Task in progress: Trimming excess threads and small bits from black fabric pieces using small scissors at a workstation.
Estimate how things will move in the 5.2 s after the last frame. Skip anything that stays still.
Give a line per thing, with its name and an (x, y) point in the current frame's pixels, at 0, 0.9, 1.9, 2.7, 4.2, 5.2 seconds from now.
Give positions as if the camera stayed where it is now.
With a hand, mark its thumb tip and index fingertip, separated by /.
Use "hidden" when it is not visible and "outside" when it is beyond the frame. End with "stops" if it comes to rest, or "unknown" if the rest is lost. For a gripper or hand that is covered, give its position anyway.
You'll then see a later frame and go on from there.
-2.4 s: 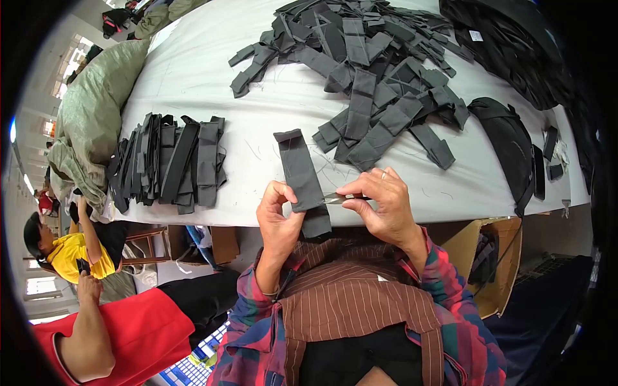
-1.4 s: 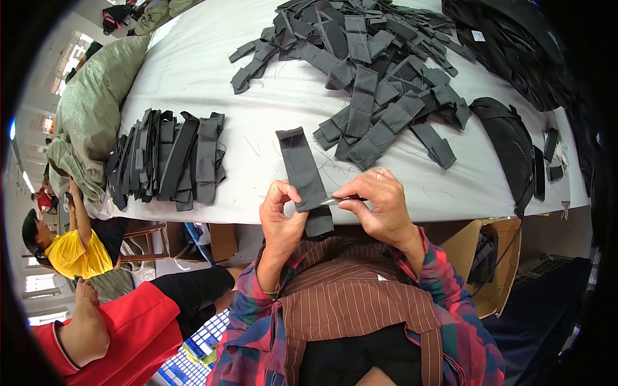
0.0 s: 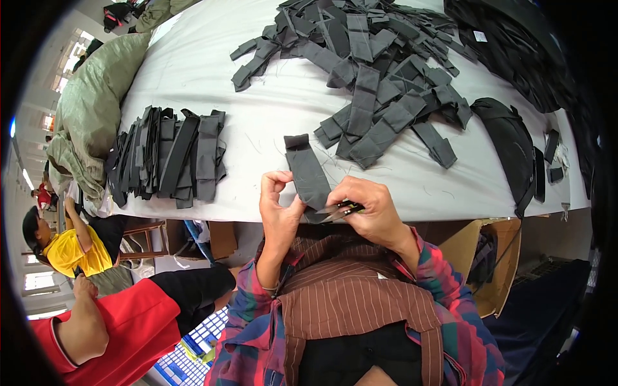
small thread snips with green ribbon: (345, 209) (350, 191) (349, 181) (349, 179) (340, 190) (341, 190)
dark gray fabric strap: (309, 178) (317, 172) (321, 177) (329, 181) (329, 186) (334, 191)
left hand: (305, 190)/(290, 178) (323, 204)/(316, 182) (323, 206)/(319, 184) (329, 210)/(328, 186) (322, 211)/(321, 193) (324, 221)/(325, 204)
right hand: (336, 209)/(333, 202) (344, 194)/(343, 183) (341, 185)/(349, 180) (344, 187)/(327, 177) (337, 194)/(337, 184) (345, 190)/(337, 183)

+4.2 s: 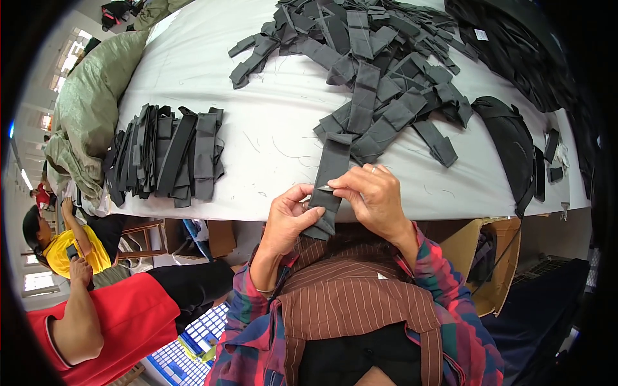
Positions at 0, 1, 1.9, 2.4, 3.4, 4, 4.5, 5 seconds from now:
small thread snips with green ribbon: (340, 189) (341, 189) (341, 194) (360, 182) (348, 189) (395, 215) (340, 188) (337, 188)
right hand: (338, 193)/(337, 183) (345, 189)/(337, 182) (337, 194)/(337, 189) (342, 186)/(344, 178) (348, 193)/(332, 182) (402, 223)/(394, 228) (332, 194)/(334, 181) (328, 193)/(332, 181)

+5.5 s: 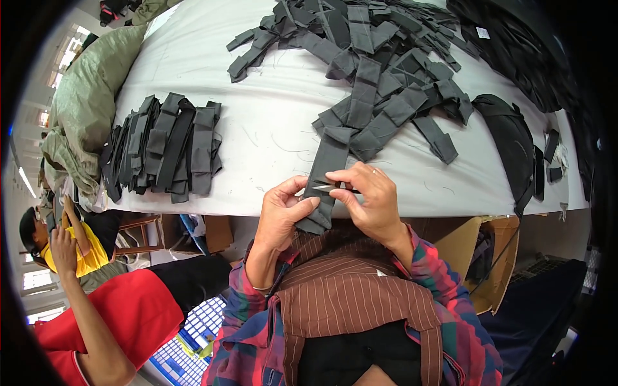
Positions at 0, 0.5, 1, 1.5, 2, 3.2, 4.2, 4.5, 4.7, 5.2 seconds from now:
small thread snips with green ribbon: (341, 185) (352, 176) (352, 177) (353, 182) (365, 186) (340, 176) (339, 200) (338, 200) (336, 202) hidden
dark gray fabric strap: (325, 178) (330, 166) (328, 170) (320, 175) (313, 179) (302, 179) (309, 181) (308, 182) stops
left hand: (316, 200)/(318, 182) (331, 205)/(335, 190) (334, 182)/(321, 155) (335, 186)/(321, 172) (324, 194)/(318, 170) (310, 199)/(306, 169) (319, 203)/(315, 169) (318, 205)/(315, 170) (316, 208)/(314, 173) (317, 212)/(312, 174)
right hand: (332, 193)/(334, 179) (336, 176)/(344, 156) (342, 181)/(338, 165) (344, 180)/(339, 174) (356, 189)/(357, 180) (333, 177)/(333, 164) (345, 203)/(346, 196) (347, 201)/(346, 195) (340, 206)/(340, 199) (331, 206)/(336, 204)

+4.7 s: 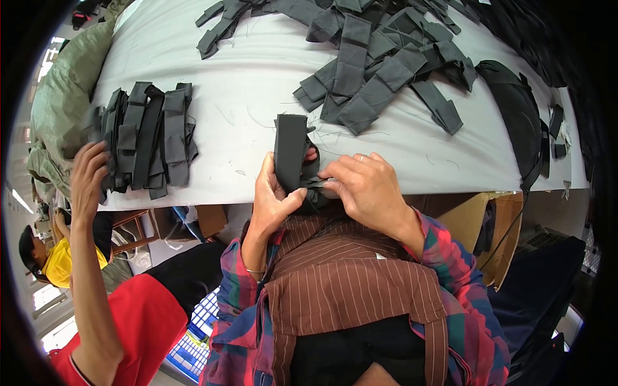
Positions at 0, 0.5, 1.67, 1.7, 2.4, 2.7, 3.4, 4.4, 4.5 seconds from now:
small thread snips with green ribbon: (326, 181) hidden (362, 152) (360, 149) (338, 180) (330, 186) (309, 100) (344, 117) (344, 117)
dark gray fabric strap: (292, 161) (290, 162) (286, 165) (286, 161) (266, 163) (269, 164) (279, 157) (287, 157) (290, 157)
left hand: (304, 190)/(299, 149) (305, 193)/(297, 151) (283, 195)/(284, 146) (287, 194)/(290, 145) (267, 183)/(269, 141) (250, 164)/(264, 144) (249, 137)/(283, 130) (284, 165)/(279, 134) (287, 174)/(284, 139)
right hand: (331, 185)/(331, 178) (322, 186)/(327, 183) (359, 163)/(352, 153) (360, 159)/(353, 149) (319, 188)/(321, 180) (319, 193)/(315, 177) (290, 123)/(294, 95) (330, 129)/(323, 121) (332, 129)/(326, 123)

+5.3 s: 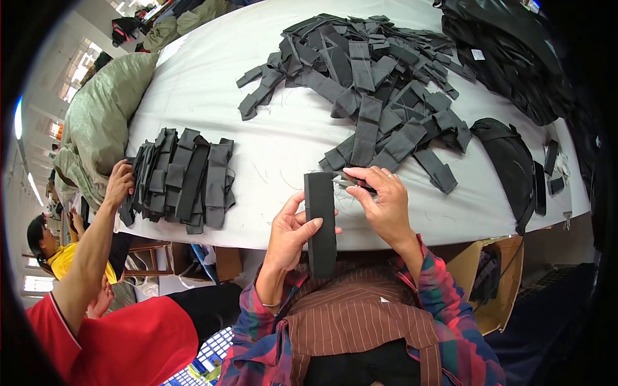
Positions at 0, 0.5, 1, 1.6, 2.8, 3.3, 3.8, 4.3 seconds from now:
small thread snips with green ribbon: (357, 181) (380, 182) (375, 191) (389, 180) (402, 177) (389, 191) (350, 194) (358, 188)
dark gray fabric strap: (321, 222) (267, 206) (205, 176) (203, 181) stops
dark gray fabric strap: (396, 151) (396, 151) (396, 151) (396, 151) (401, 150) (329, 187) (321, 207) (324, 212)
left hand: (321, 221)/(316, 190) (267, 204)/(257, 168) (197, 178)/(197, 165) (256, 171)/(258, 155) (383, 184)/(377, 149) (313, 188)/(338, 184) (300, 208)/(330, 215) (303, 214)/(334, 225)
right hand: (349, 190)/(349, 174) (368, 186)/(367, 172) (364, 193)/(366, 180) (381, 184)/(382, 173) (402, 182)/(398, 172) (380, 191)/(381, 180) (348, 200)/(348, 186) (355, 193)/(355, 180)

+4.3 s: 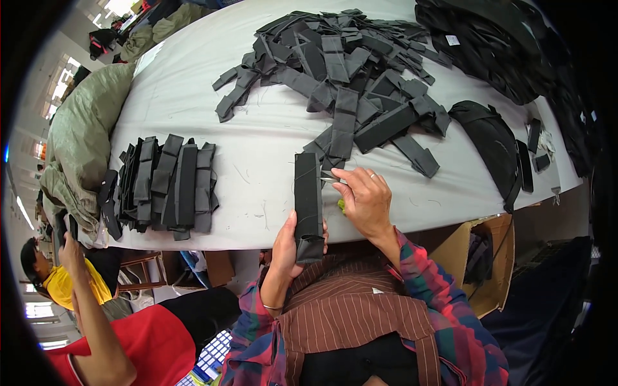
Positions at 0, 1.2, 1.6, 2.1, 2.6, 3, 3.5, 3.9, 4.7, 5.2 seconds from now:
small thread snips with green ribbon: (340, 179) (345, 180) (335, 208) (329, 212) (341, 204) (343, 203) (339, 208) (339, 202) (327, 204) (326, 224)
dark gray fabric strap: (308, 206) (320, 203) (317, 200) (321, 202) (308, 199) (307, 199) (309, 200) (314, 208) (306, 192) (304, 195)
left hand: (287, 210)/(319, 218) (329, 240)/(329, 215) (327, 239)/(325, 212) (329, 242)/(328, 215) (317, 235)/(314, 208) (314, 236)/(312, 208) (317, 237)/(315, 213) (327, 247)/(321, 199) (306, 217)/(312, 205) (305, 216)/(310, 204)
right hand: (337, 185)/(337, 172) (353, 180)/(352, 178) (334, 213)/(333, 202) (329, 214)/(329, 206) (340, 210)/(339, 199) (342, 208)/(340, 198) (339, 212)/(337, 204) (330, 209)/(330, 188) (322, 210)/(320, 197) (322, 229)/(321, 221)

